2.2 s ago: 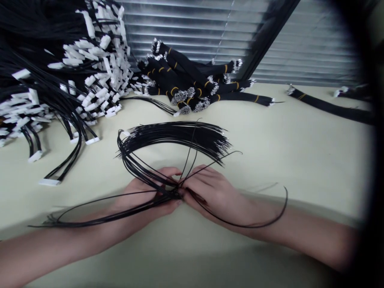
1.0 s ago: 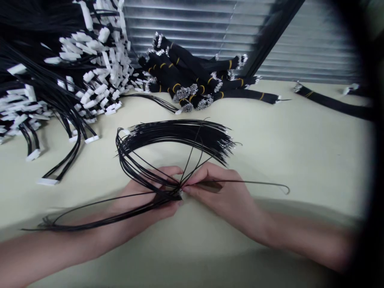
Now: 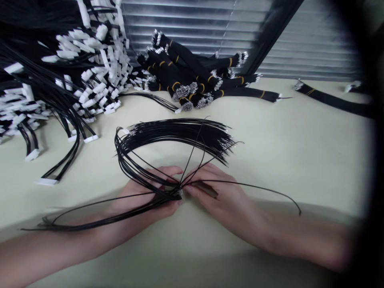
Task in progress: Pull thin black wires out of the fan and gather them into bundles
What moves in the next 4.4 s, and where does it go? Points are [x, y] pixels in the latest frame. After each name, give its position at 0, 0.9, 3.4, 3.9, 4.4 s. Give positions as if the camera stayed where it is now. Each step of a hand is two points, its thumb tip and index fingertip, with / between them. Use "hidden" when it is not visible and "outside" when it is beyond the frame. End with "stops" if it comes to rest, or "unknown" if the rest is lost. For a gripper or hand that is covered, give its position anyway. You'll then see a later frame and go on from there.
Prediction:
black wire harness with white connectors: [157, 196] [156, 196] [156, 189] [154, 203] hidden
thin black wire: [243, 184] [228, 171] [202, 161] hidden hidden
left hand: [173, 195]/[178, 170] [174, 199]/[178, 171] [170, 196]/[172, 171] [172, 200]/[178, 190] unknown
right hand: [189, 187]/[182, 188] [187, 187]/[185, 190] [181, 175]/[183, 158] unknown

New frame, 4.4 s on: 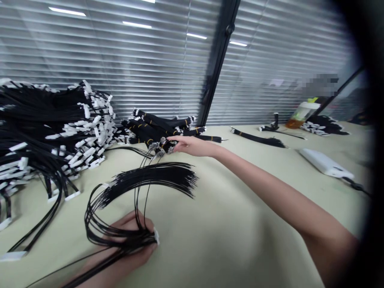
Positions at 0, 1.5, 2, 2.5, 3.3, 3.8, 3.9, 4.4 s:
pair of thin black wires: hidden [201, 146] [199, 191] [198, 218] [202, 222] [203, 233] [204, 234] [209, 252]
right hand: [180, 148]/[168, 141] [200, 144]/[199, 142] [173, 210]/[174, 210] [166, 225]/[164, 227] [163, 226]/[159, 229] [163, 229]/[160, 231] [163, 229]/[160, 231] [168, 227]/[165, 233]

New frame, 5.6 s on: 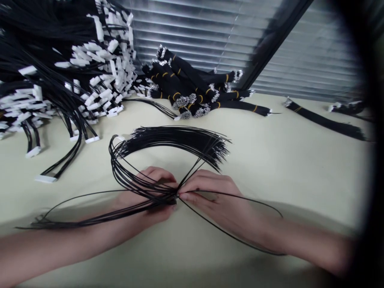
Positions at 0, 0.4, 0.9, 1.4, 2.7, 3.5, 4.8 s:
black wire harness with white connectors: [152, 198] [152, 198] [153, 197] [153, 197] [125, 237] [125, 217] [127, 217]
pair of thin black wires: [231, 212] [230, 225] [236, 235] [235, 233] hidden hidden hidden
left hand: [172, 201]/[180, 188] [173, 201]/[181, 188] [171, 200]/[181, 189] [171, 200]/[180, 189] [165, 205]/[184, 201] [165, 195]/[183, 177] [164, 195]/[183, 168]
right hand: [184, 195]/[181, 199] [186, 196]/[180, 197] [191, 200]/[180, 198] [184, 196]/[181, 199] [168, 121]/[163, 129] [218, 132]/[216, 133] [247, 132]/[237, 137]

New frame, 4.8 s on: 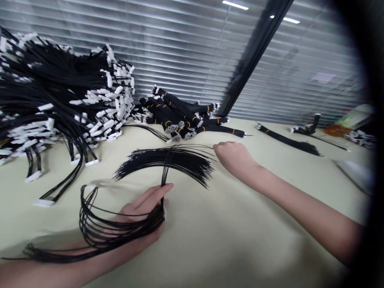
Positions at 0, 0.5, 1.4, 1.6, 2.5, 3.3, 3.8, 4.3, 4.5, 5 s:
black wire harness with white connectors: [125, 234] [125, 235] [129, 248] [129, 248] [130, 249] [130, 252] [130, 246] [129, 246] [127, 248] [127, 250]
thin black wire: [189, 146] [191, 149] [203, 194] [200, 193] [201, 194] [215, 227] [181, 193] [180, 182] hidden hidden
left hand: [158, 212]/[174, 185] [156, 212]/[174, 185] [158, 230]/[179, 197] [160, 229]/[180, 198] [159, 227]/[180, 198] [164, 225]/[180, 198] [160, 222]/[177, 194] [162, 223]/[180, 205] [158, 225]/[174, 193] [160, 224]/[178, 193]
right hand: [227, 153]/[220, 157] [209, 157]/[209, 159] [183, 222]/[181, 221] [180, 225]/[178, 218] [175, 228]/[179, 223] [177, 229]/[177, 230] [186, 174]/[187, 182] [212, 154]/[211, 154] [211, 155]/[211, 158] [212, 157]/[207, 156]

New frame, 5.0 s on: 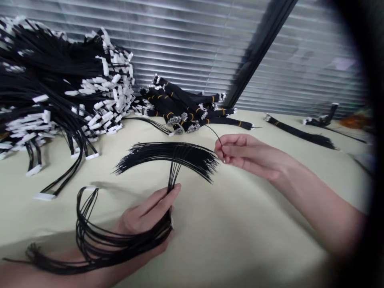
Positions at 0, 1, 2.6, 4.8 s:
black wire harness with white connectors: [127, 246] [128, 249] [150, 189] [141, 227]
thin black wire: [216, 135] [197, 193] hidden hidden
left hand: [162, 219]/[180, 189] [166, 217]/[180, 190] [169, 217]/[159, 168] [175, 250]/[171, 221]
right hand: [218, 150]/[212, 149] [176, 229]/[172, 227] [155, 196]/[158, 182] [218, 143]/[215, 145]

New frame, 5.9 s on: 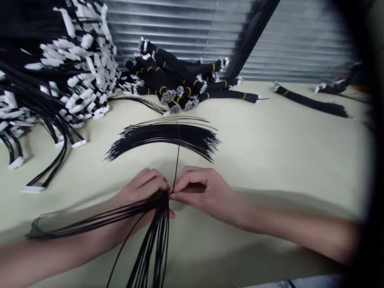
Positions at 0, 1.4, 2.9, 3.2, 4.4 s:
thin black wire: [178, 156] [218, 169] [216, 180] [207, 179] [199, 166]
right hand: [172, 197]/[174, 199] [173, 196]/[174, 197] [174, 199]/[173, 201] [175, 200]/[170, 205] [177, 211]/[161, 182]

